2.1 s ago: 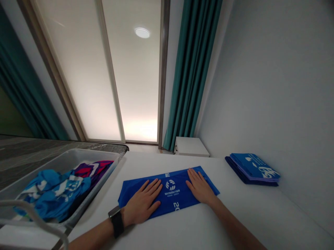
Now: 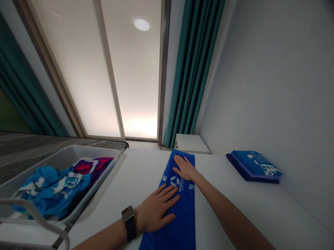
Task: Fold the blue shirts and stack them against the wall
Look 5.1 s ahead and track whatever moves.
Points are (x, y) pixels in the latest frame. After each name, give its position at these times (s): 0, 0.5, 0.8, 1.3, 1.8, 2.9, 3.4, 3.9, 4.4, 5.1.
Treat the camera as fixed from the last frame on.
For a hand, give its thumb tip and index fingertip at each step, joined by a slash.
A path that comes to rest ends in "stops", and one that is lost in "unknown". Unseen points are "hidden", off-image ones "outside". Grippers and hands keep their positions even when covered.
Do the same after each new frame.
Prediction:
left hand: (175, 218)/(183, 196) (177, 200)/(180, 182) unknown
right hand: (173, 168)/(174, 157) (177, 174)/(178, 165) (174, 175)/(176, 165) (173, 191)/(175, 176) (175, 211)/(174, 189) (176, 213)/(171, 200) (174, 209)/(172, 205) (173, 246)/(175, 231) (177, 230)/(177, 231) (179, 235)/(177, 236)

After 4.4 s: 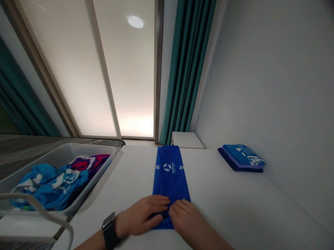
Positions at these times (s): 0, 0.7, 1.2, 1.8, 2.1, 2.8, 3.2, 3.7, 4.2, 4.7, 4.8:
left hand: (163, 222)/(175, 212) (160, 224)/(162, 224) (167, 215)/(177, 208) (165, 182)/(166, 181) (164, 180)/(160, 170) (161, 207)/(165, 202) (160, 206)/(163, 205) (160, 204)/(163, 201) (172, 201)/(176, 185) (177, 205)/(181, 187) (177, 206)/(181, 186)
right hand: (170, 215)/(170, 216) (173, 219)/(170, 220) (177, 213)/(173, 212) (174, 184)/(173, 185) (173, 176)/(171, 178) (172, 181)/(169, 181) (170, 178)/(169, 179) (169, 177)/(168, 178) (179, 168)/(176, 167) (186, 178)/(182, 177) (183, 178)/(182, 179)

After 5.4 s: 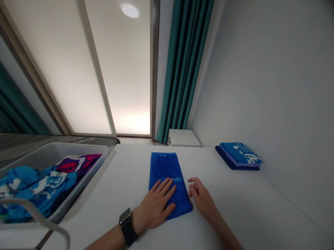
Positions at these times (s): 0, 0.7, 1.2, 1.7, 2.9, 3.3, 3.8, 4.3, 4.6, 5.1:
left hand: (175, 206)/(178, 187) (173, 204)/(177, 186) (170, 216)/(178, 197) (153, 214)/(154, 199) (149, 183)/(152, 178) (152, 181)/(153, 182) (151, 179)/(154, 178) (166, 199)/(167, 181) (164, 201)/(166, 181) (156, 187)/(161, 173)
right hand: (190, 185)/(187, 183) (187, 201)/(181, 192) (187, 201)/(181, 193) (186, 201)/(180, 194) (184, 179)/(179, 176) (180, 179)/(179, 181) (183, 177)/(179, 175) (169, 192)/(167, 178) (168, 194)/(168, 178) (167, 194)/(168, 178)

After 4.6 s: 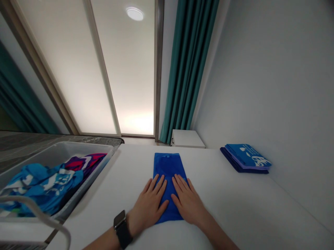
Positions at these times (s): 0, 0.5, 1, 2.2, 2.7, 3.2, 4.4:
royal blue printed shirt: (171, 185) (170, 185) (170, 185) (171, 186) (170, 185) (169, 195) (168, 198)
left hand: (168, 201)/(169, 181) (160, 188)/(165, 173) (156, 185)/(160, 173) (166, 220)/(166, 218) (166, 217)/(169, 216) (154, 205)/(167, 198) (147, 187)/(151, 180)
right hand: (172, 194)/(172, 178) (171, 194)/(172, 178) (172, 194)/(173, 178) (189, 216)/(185, 217) (178, 212)/(173, 207) (181, 219)/(176, 218) (169, 176)/(168, 179)

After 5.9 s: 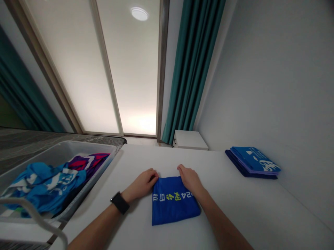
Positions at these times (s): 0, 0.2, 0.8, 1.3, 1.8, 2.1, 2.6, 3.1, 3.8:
royal blue printed shirt: (174, 199) (174, 199) (173, 199) (173, 199) (173, 198) (158, 180) (157, 180) (158, 181) (170, 193)
left hand: (159, 176)/(158, 182) (158, 177)/(157, 182) (155, 177)/(156, 182) (158, 177)/(163, 173) (177, 206)/(181, 186) (162, 184)/(165, 170) (161, 182)/(164, 169) (159, 179)/(160, 169) (158, 168)/(161, 171)
right hand: (180, 169)/(179, 171) (180, 170)/(178, 171) (182, 169)/(180, 172) (184, 168)/(181, 168) (186, 168)/(182, 167) (185, 171)/(181, 169) (175, 175)/(172, 172) (178, 175)/(173, 172) (162, 192)/(164, 175)

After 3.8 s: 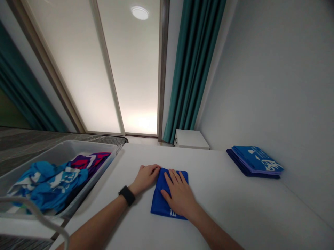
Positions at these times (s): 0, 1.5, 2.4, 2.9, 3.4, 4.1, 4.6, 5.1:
royal blue printed shirt: (171, 192) (173, 192) (170, 181) stops
left hand: (159, 168)/(162, 170) (173, 196)/(173, 177) (140, 156)/(146, 150) (149, 158)/(153, 153) (153, 159)/(157, 154) (156, 190)/(158, 166) (150, 165)/(152, 161) (157, 158)/(157, 164)
right hand: (162, 191)/(164, 174) (172, 185)/(174, 172) (199, 160)/(191, 156) (189, 160)/(182, 157) unknown

